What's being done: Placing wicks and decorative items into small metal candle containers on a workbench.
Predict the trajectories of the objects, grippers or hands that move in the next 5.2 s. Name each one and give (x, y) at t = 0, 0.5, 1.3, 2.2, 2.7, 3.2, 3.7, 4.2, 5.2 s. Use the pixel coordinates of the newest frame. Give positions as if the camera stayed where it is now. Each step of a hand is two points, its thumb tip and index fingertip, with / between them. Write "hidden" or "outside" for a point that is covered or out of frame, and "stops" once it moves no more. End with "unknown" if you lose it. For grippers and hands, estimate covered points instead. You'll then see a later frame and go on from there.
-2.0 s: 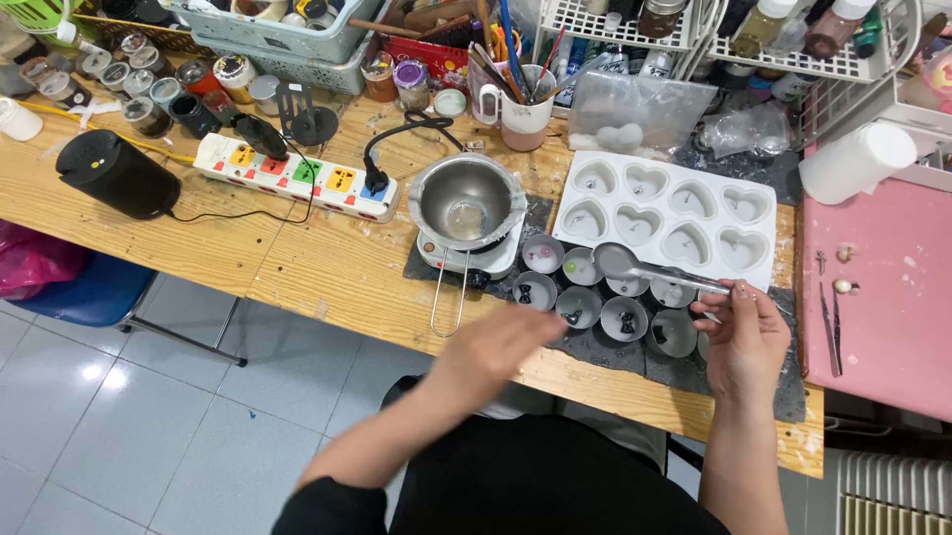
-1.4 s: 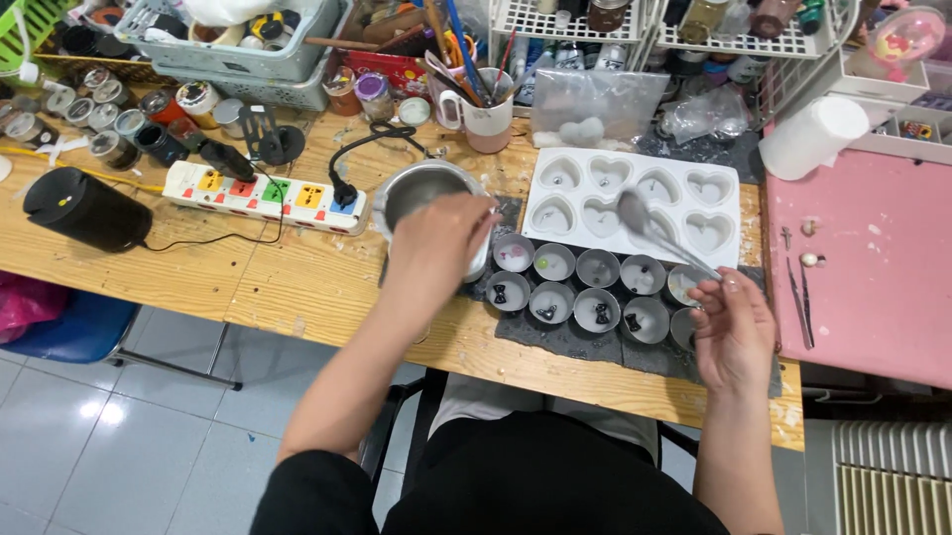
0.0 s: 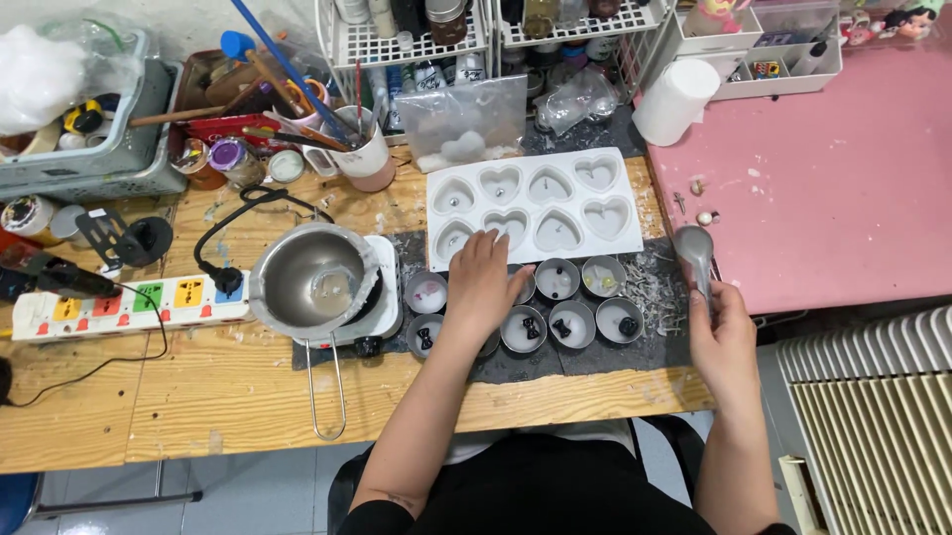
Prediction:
metal spoon: (698, 265) (668, 265) (668, 220) (578, 221) (579, 219) (685, 229) (705, 247) (750, 231) (741, 239)
left hand: (529, 270)/(503, 236) (539, 269)/(510, 223) (570, 274)/(551, 227) (569, 275)/(551, 235) (548, 273)/(545, 242) (557, 296)/(547, 259) (556, 293)/(549, 259) (555, 296)/(547, 260) (552, 304)/(548, 252)
right hand: (696, 295)/(702, 284) (668, 291)/(684, 272) (664, 251)/(666, 259) (599, 242)/(602, 234) (601, 240)/(600, 234) (679, 250)/(688, 260) (701, 268)/(716, 248) (741, 247)/(759, 241) (581, 288)/(578, 269)

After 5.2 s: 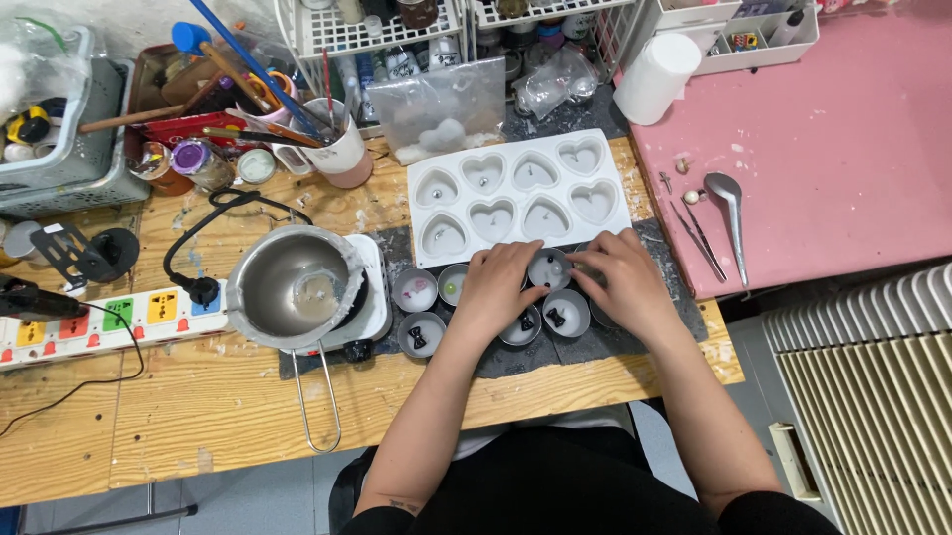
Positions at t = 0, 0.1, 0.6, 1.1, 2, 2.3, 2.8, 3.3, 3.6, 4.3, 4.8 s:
small round metal candle tin: (549, 269) (549, 269) (553, 269) (545, 253) (531, 230) (520, 225) (509, 239) (516, 258) stops
left hand: (545, 295)/(538, 241) (545, 298)/(541, 245) (555, 297)/(547, 244) (558, 279)/(551, 223) (538, 249)/(538, 206) (495, 216)/(506, 198) (478, 215)/(510, 213) (490, 224)/(518, 236) (500, 230)/(527, 248) (489, 227)/(518, 242) (491, 229)/(514, 240)
right hand: (574, 278)/(571, 258) (572, 277)/(566, 255) (571, 270)/(570, 256) (565, 262)/(561, 244) (576, 241)/(580, 222) (643, 212)/(656, 200) (645, 208)/(651, 201) (531, 285)/(542, 239) (528, 280)/(542, 249) (528, 263)/(549, 231) (525, 272)/(534, 252)

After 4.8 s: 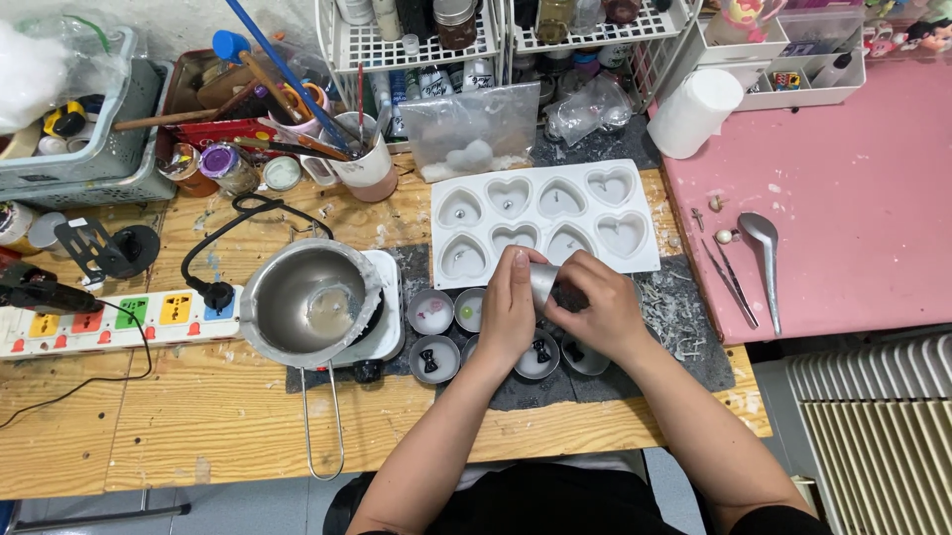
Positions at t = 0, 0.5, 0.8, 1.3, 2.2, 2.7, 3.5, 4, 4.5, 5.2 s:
small round metal candle tin: (544, 285) (534, 278) (535, 277) (544, 286) (561, 306) (561, 306) (536, 271) (541, 275) (538, 273) (561, 287)
left hand: (518, 254)/(539, 266) (501, 243)/(537, 258) (504, 243)/(538, 259) (523, 256)/(550, 265) (553, 270)/(558, 289) (546, 267)/(558, 279) (512, 246)/(533, 252) (521, 249)/(540, 258) (515, 248)/(540, 255) (552, 269)/(569, 259)
right hand: (548, 299)/(559, 279) (680, 241)/(684, 227) (671, 259)/(673, 245) (629, 245)/(637, 227) (564, 300)/(564, 279) (566, 297)/(559, 279) (618, 252)/(624, 243) (585, 301)/(590, 293) (651, 246)/(657, 230) (602, 269)/(599, 254)

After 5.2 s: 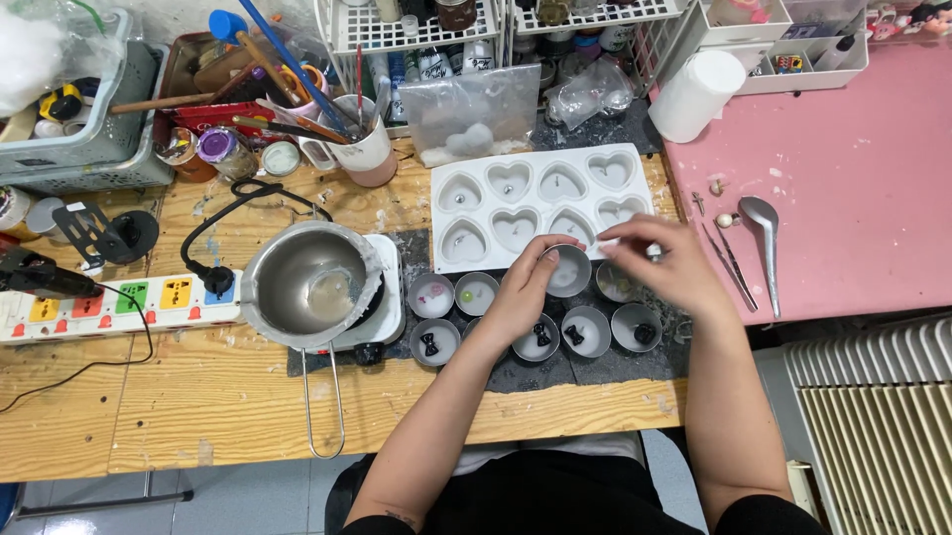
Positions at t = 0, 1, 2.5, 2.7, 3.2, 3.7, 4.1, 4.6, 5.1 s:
small round metal candle tin: (565, 270) (572, 282) (412, 270) (310, 285) (323, 288) (334, 283) stops
small round metal candle tin: (534, 291) (534, 291) (534, 291) (534, 291) (534, 291) (534, 291) (534, 291) (543, 292) (550, 262)
left hand: (555, 253)/(572, 243) (567, 284)/(568, 258) (564, 277)/(555, 244) (566, 289)/(560, 261) (567, 292)/(561, 272) (520, 256)/(518, 254) (523, 271)/(522, 261) (545, 262)/(524, 281) (531, 238)/(551, 242)
right hand: (607, 253)/(603, 237) (585, 267)/(582, 258) (420, 246)/(433, 235) (306, 260)/(321, 250) (322, 262)/(334, 256) (521, 235)/(539, 227) (544, 283)/(548, 273) (551, 277)/(551, 270) (564, 247)/(562, 245)

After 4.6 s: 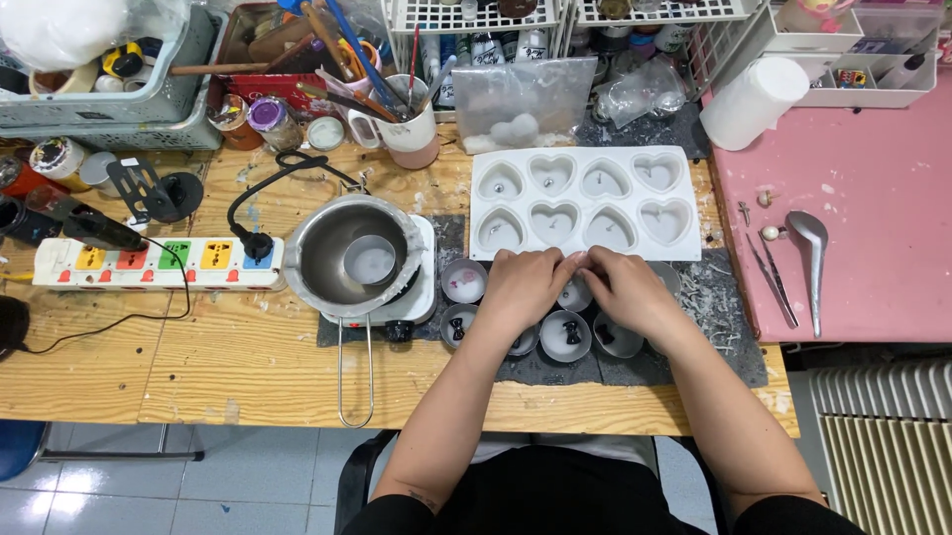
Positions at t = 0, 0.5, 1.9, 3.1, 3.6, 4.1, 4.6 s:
small round metal candle tin: (574, 288) (585, 258) (574, 258) (576, 261) (583, 266) (586, 276) (584, 276)
left hand: (579, 258)/(555, 276) (568, 232)/(586, 240) (569, 253)/(571, 234) (553, 245)/(570, 240) (563, 250)/(577, 242) (583, 268)/(588, 249) (580, 267)/(586, 250)
right hand: (583, 274)/(583, 267) (600, 245)/(598, 243) (585, 263)/(592, 245) (710, 231)/(715, 223) (633, 254)/(642, 224) (586, 281)/(598, 254) (586, 279)/(597, 256)

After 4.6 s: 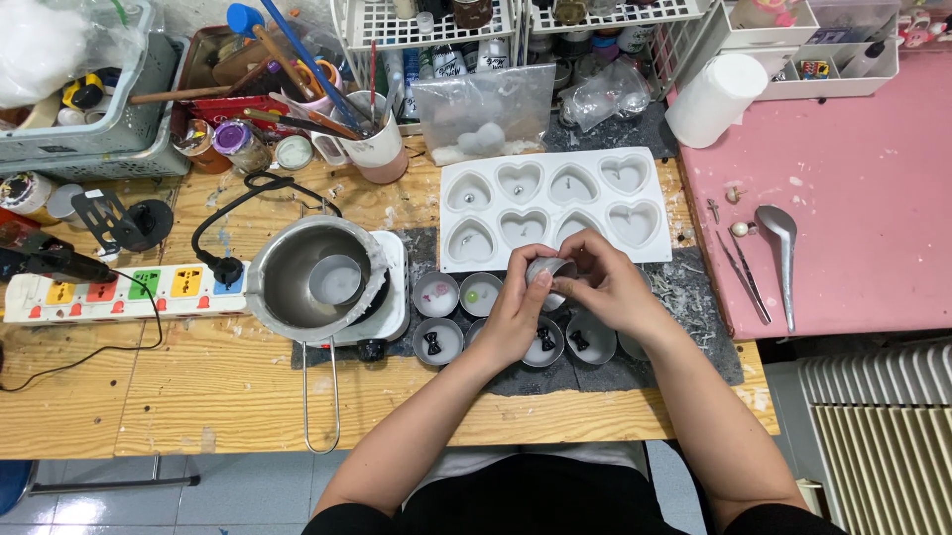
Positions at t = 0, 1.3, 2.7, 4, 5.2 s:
metal candle tin with yellow decoration: (627, 283) (627, 283) (633, 282) (571, 272) (548, 273)
left hand: (545, 273)/(551, 255) (524, 264)/(534, 237) (584, 319)/(580, 287) (580, 309)/(565, 238) (563, 292)/(540, 244)
right hand: (555, 283)/(564, 259) (678, 214)/(688, 202) (637, 267)/(640, 261) (579, 283)/(581, 249) (566, 272)/(566, 252)

